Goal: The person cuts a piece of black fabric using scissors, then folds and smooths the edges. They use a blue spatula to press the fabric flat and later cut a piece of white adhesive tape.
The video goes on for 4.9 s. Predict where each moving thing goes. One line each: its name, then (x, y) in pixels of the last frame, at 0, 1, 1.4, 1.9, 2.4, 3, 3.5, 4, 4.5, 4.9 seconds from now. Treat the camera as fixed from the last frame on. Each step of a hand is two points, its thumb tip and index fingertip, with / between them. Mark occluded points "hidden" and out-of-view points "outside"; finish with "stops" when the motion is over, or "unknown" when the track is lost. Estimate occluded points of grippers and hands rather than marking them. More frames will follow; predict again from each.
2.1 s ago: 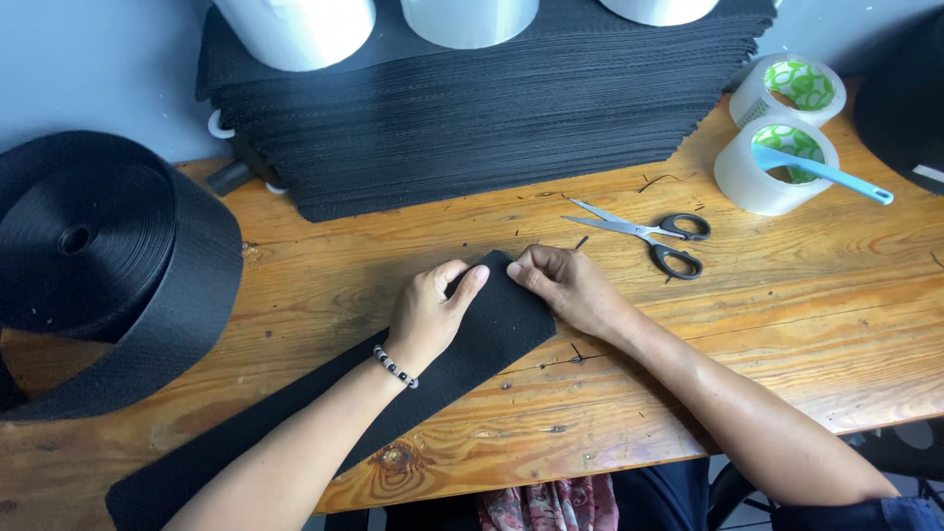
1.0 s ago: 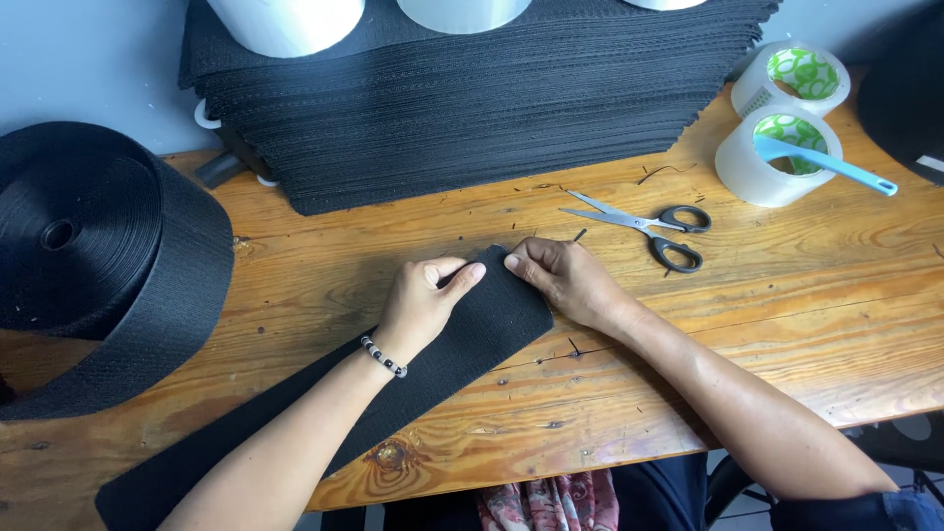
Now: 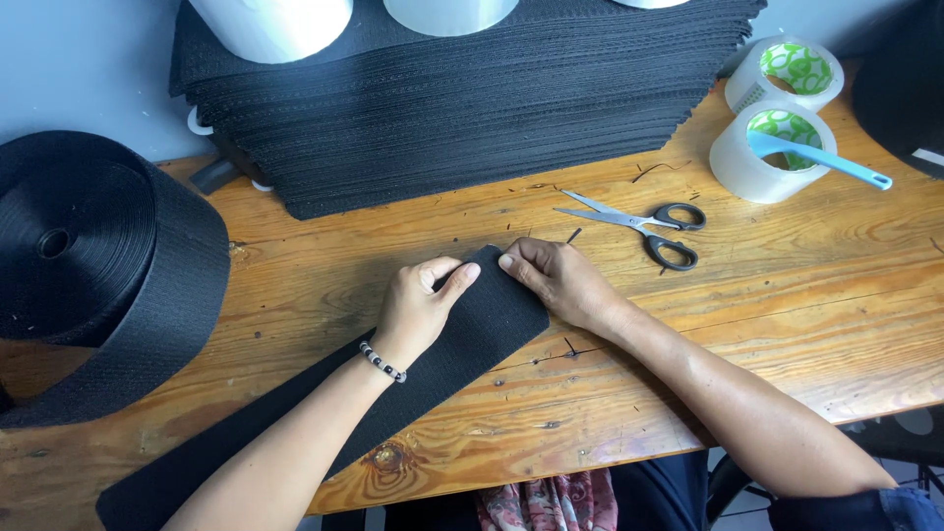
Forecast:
left hand: (474, 264)/(471, 281) (474, 264)/(470, 283) (475, 264)/(471, 276) (471, 267)/(468, 281) (474, 261)/(442, 294) (461, 256)/(427, 292) (458, 254)/(424, 292) (461, 256)/(422, 293) (464, 257)/(429, 291) (457, 252)/(424, 289)
right hand: (505, 262)/(512, 279) (504, 267)/(508, 282) (502, 259)/(506, 273) (503, 258)/(505, 273) (514, 244)/(511, 266) (511, 285)/(523, 299) (548, 238)/(543, 258) (518, 297)/(525, 311) (518, 291)/(527, 311) (538, 270)/(538, 292)

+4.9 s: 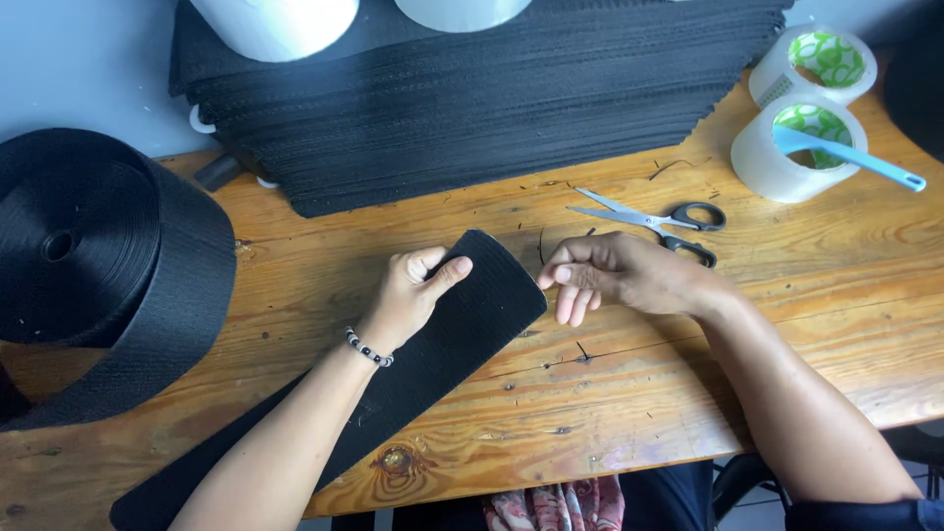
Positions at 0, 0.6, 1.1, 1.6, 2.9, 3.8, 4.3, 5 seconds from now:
black-handled scissors: (652, 223) (652, 223) (652, 223) (652, 223) (652, 223) (652, 223) (652, 236) (739, 175)
left hand: (467, 254)/(434, 291) (482, 260)/(442, 295) (480, 260)/(440, 294) (478, 258)/(441, 294) (478, 261)/(442, 293) (454, 249)/(419, 275) stops
right hand: (552, 275)/(551, 297) (541, 302)/(539, 305) (545, 284)/(539, 293) (535, 269)/(537, 258) (533, 277)/(547, 270) (669, 248)/(677, 197) (639, 251)/(640, 218) (749, 194)/(744, 178)

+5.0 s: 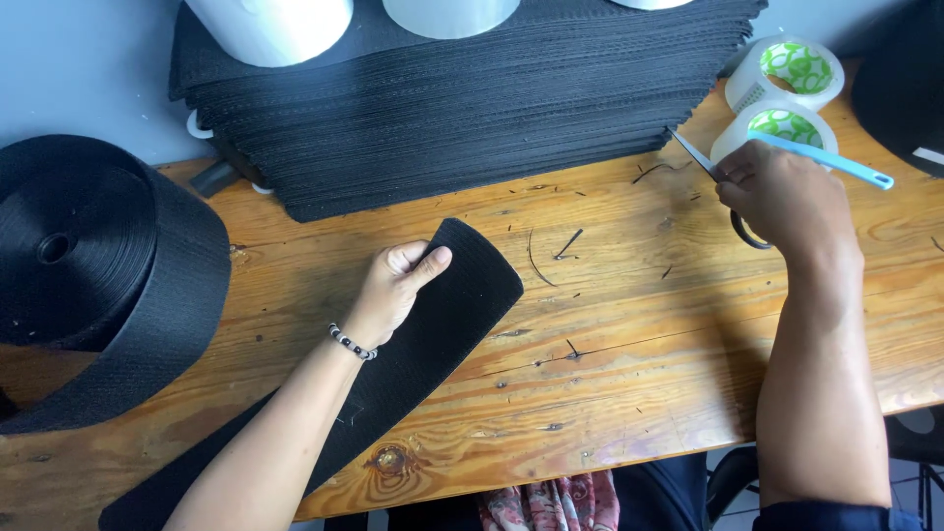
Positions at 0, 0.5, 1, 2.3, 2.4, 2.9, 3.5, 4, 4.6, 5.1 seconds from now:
black-handled scissors: (717, 176) (782, 160) (785, 133) (785, 141) (780, 136) (791, 157) stops
light blue brush: (814, 155) (782, 151) (785, 148) (748, 154) (735, 146) (698, 190) (717, 173) (737, 315) (614, 230) (644, 195)
right hand: (728, 194)/(723, 179) (790, 175)/(780, 155) (788, 147)/(794, 136) (764, 150)/(780, 164) (749, 144)/(772, 151) (708, 186)/(720, 189) (725, 179)/(717, 161) (764, 291)/(747, 313) (633, 233)/(631, 229) (661, 198)/(646, 188)

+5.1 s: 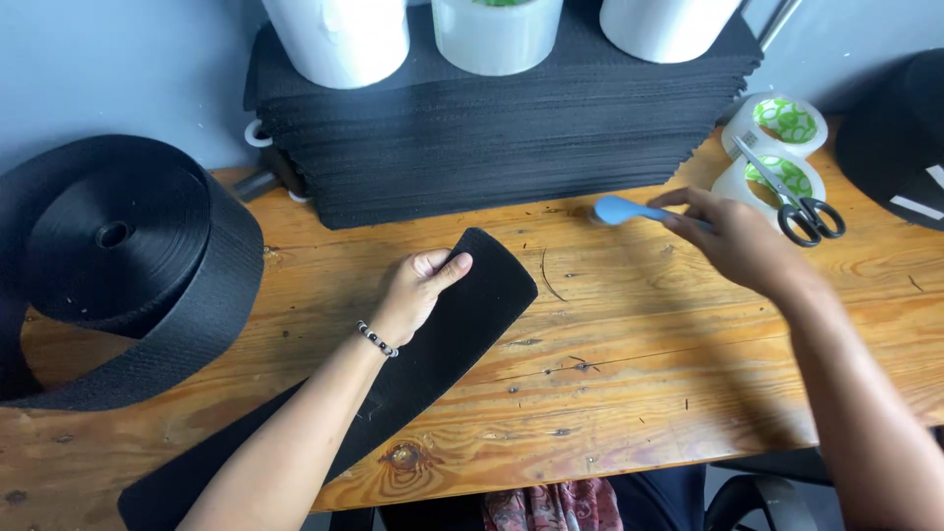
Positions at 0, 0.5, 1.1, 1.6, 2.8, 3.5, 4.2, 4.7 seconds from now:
black fabric strip: (391, 388) (389, 387) (386, 385) (388, 386) (377, 386) stops
light blue brush: (653, 215) (654, 234) (641, 267) (676, 381) (504, 216) (587, 261) (561, 305) (589, 319)
left hand: (470, 257)/(428, 279) (470, 256)/(427, 278) (465, 255)/(424, 277) (467, 256)/(426, 279) (430, 235)/(442, 241) (432, 239)/(446, 243) (429, 238)/(441, 242) (436, 244)/(445, 247)
right hand: (667, 222)/(653, 213) (678, 231)/(657, 234) (660, 254)/(646, 268) (671, 361)/(681, 382) (505, 219)/(492, 203) (606, 263)/(588, 259) (575, 301)/(566, 301) (613, 324)/(587, 314)

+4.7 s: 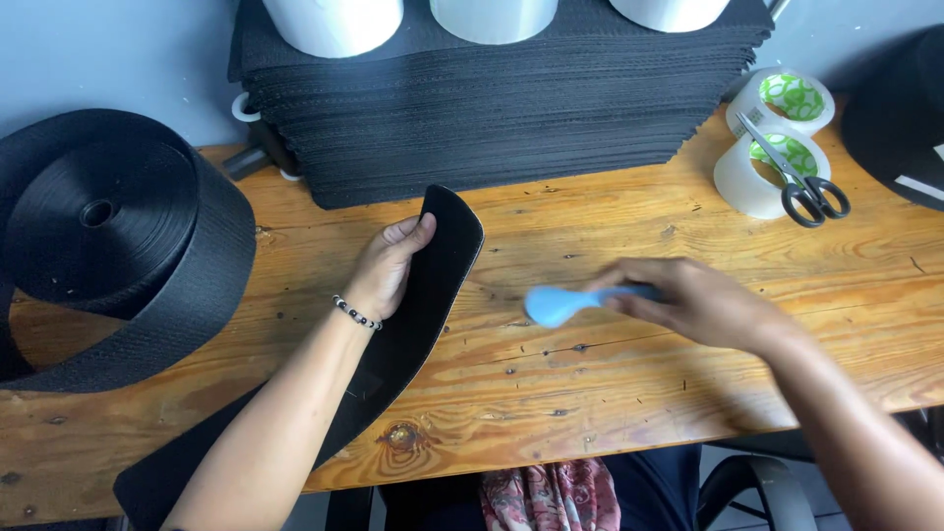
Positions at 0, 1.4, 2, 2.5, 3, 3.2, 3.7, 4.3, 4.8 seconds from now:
black fabric strip: (372, 369) (375, 369) (375, 368) (379, 366) (381, 367) (385, 367) (397, 366) (447, 309) (442, 299)
light blue brush: (588, 299) (693, 249) (766, 370) (651, 422) (612, 355) (583, 203) (548, 213) (626, 186) (616, 223)
left hand: (432, 224)/(441, 226) (438, 231)/(445, 235) (442, 230)/(444, 242) (445, 229)/(439, 250) (444, 235)/(453, 242) (459, 233)/(468, 244) (513, 243)/(479, 277) (457, 277)/(455, 251) (427, 267)/(435, 252)
right hand: (613, 304)/(587, 295) (751, 248)/(712, 249) (784, 347)/(760, 365) (671, 419)/(649, 421) (619, 355)/(604, 358) (597, 210)/(597, 224) (540, 263)/(557, 242) (611, 232)/(630, 218) (622, 257)/(636, 244)

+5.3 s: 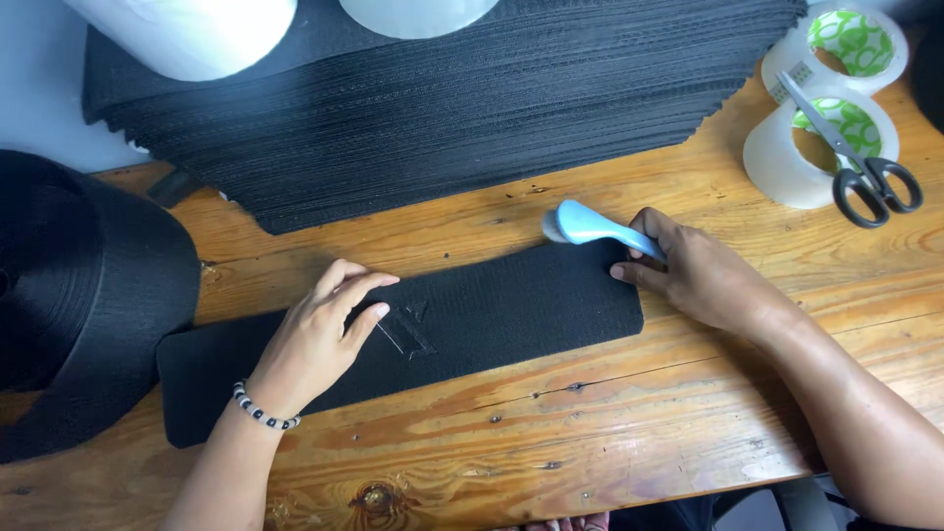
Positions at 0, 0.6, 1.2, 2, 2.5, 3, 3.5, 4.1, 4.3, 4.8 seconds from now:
black fabric strip: (407, 332) (438, 315) (425, 390) (391, 379) (388, 380) (394, 380) (395, 381) (390, 372) (384, 365) (406, 376)
light blue brush: (614, 233) (809, 266) (615, 295) (616, 214) (602, 233) (602, 234) (625, 214) (634, 199) stops
left hand: (386, 308)/(394, 282) (358, 350)/(339, 370) (433, 472)/(416, 430) (504, 410)/(520, 338) (504, 409)/(531, 338) (529, 407)/(539, 337) (529, 403)/(535, 342) (525, 399)/(527, 313) (524, 378)/(524, 286) (491, 267)/(499, 216)
right hand: (621, 274)/(640, 258) (743, 264)/(777, 269) (635, 322)/(653, 325) (643, 222)/(629, 190) (614, 290)/(594, 252) (614, 291)/(593, 253) (640, 244)/(622, 231) (650, 221)/(644, 187) (651, 218)/(648, 189) (654, 215)/(650, 188)

